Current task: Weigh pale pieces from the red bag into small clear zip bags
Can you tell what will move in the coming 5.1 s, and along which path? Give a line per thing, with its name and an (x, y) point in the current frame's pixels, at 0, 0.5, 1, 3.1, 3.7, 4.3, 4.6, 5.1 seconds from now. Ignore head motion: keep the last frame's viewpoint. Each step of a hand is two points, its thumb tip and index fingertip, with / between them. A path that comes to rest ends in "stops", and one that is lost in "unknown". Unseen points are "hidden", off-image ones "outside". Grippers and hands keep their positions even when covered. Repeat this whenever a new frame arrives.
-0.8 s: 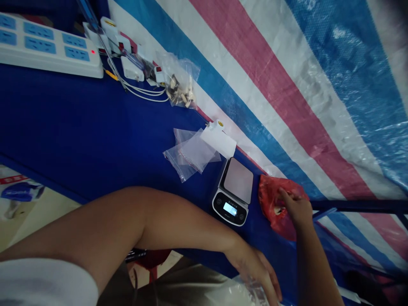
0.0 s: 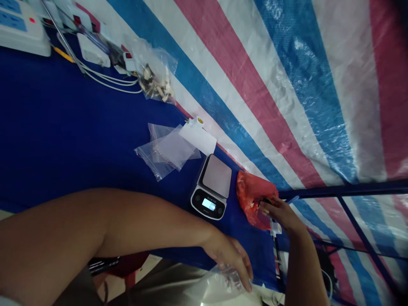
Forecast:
red plastic bag: (255, 197) (254, 201) (257, 204) (274, 217) (263, 203) stops
small clear zip bag: (218, 285) (222, 281) (231, 286) hidden (228, 185) stops
pale piece with dark rind: (262, 205) (268, 223) (251, 255) hidden (223, 171) stops
broad pale slices: hidden hidden hidden hidden (249, 198) (246, 220) (241, 213) (224, 184)
left hand: (242, 283)/(247, 282) (251, 276)/(250, 275) (242, 300)/(257, 282) (266, 215)/(284, 210) (205, 142)/(200, 146) (204, 152)/(199, 155) stops
right hand: (260, 201)/(261, 199) (269, 222)/(273, 209) (256, 259)/(260, 252) unknown

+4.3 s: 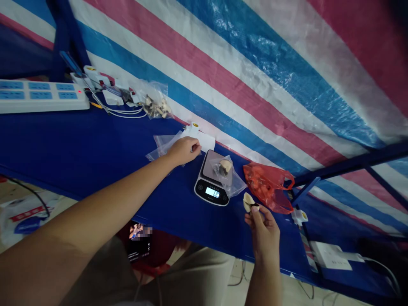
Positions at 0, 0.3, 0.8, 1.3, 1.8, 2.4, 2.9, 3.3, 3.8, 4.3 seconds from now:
broad pale slices: (249, 201) (240, 194) (221, 171) (221, 171) (221, 171) (221, 171) (226, 175) (275, 196) hidden hidden
left hand: (200, 148)/(196, 152) (200, 149)/(196, 152) (200, 148)/(196, 152) (202, 145)/(191, 146) (201, 147)/(189, 153) (214, 160)/(223, 157) (214, 166)/(226, 163) (210, 152)/(214, 150) (202, 144)/(201, 144) (200, 143)/(198, 144)
right hand: (252, 206)/(255, 205) (242, 195)/(247, 198) (242, 192)/(243, 195) (247, 193)/(258, 211) (257, 195)/(258, 208) (241, 188)/(239, 185) (231, 180)/(232, 184) (279, 197)/(282, 205) (262, 182)/(263, 183) (258, 178)/(258, 178)

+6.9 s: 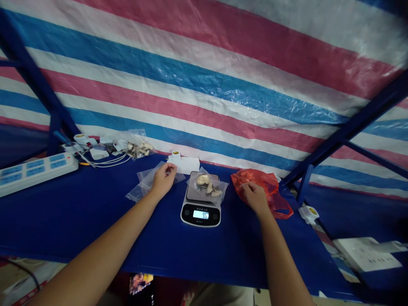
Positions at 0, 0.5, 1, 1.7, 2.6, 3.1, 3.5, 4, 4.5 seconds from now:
red plastic bag: (260, 190) (254, 188) (255, 186) (256, 187) (256, 190) (256, 190) (257, 191) (258, 194) (253, 195)
right hand: (244, 184)/(242, 190) (258, 195)/(256, 186) (254, 192)/(253, 192) (258, 186)/(261, 183) (258, 191)/(257, 189) (262, 190)/(264, 189) (260, 192)/(264, 196) (275, 185)/(274, 190) (254, 203)/(254, 197)

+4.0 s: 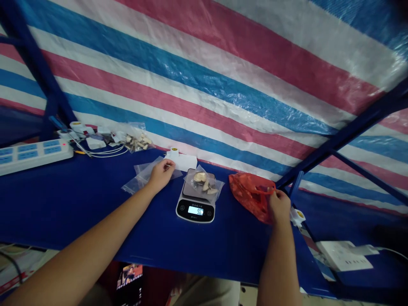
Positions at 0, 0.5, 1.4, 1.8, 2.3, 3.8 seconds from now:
right hand: (268, 187)/(266, 192) (247, 201)/(248, 197) (234, 183)/(235, 187) (234, 183)/(235, 188) (234, 183)/(234, 188) (231, 183)/(231, 190)

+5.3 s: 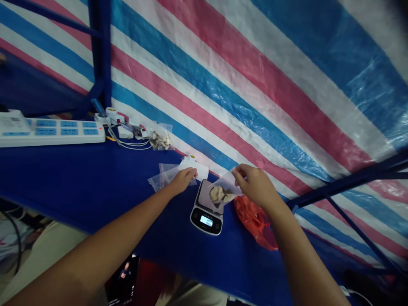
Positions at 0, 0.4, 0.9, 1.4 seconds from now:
pale piece with dark rind: (215, 194) (211, 185) stops
small pale pieces: (224, 196) (218, 191) (219, 197) (219, 197)
right hand: (231, 175)/(233, 181) (237, 178)/(238, 187) (237, 215)/(234, 222) (237, 216)/(234, 224)

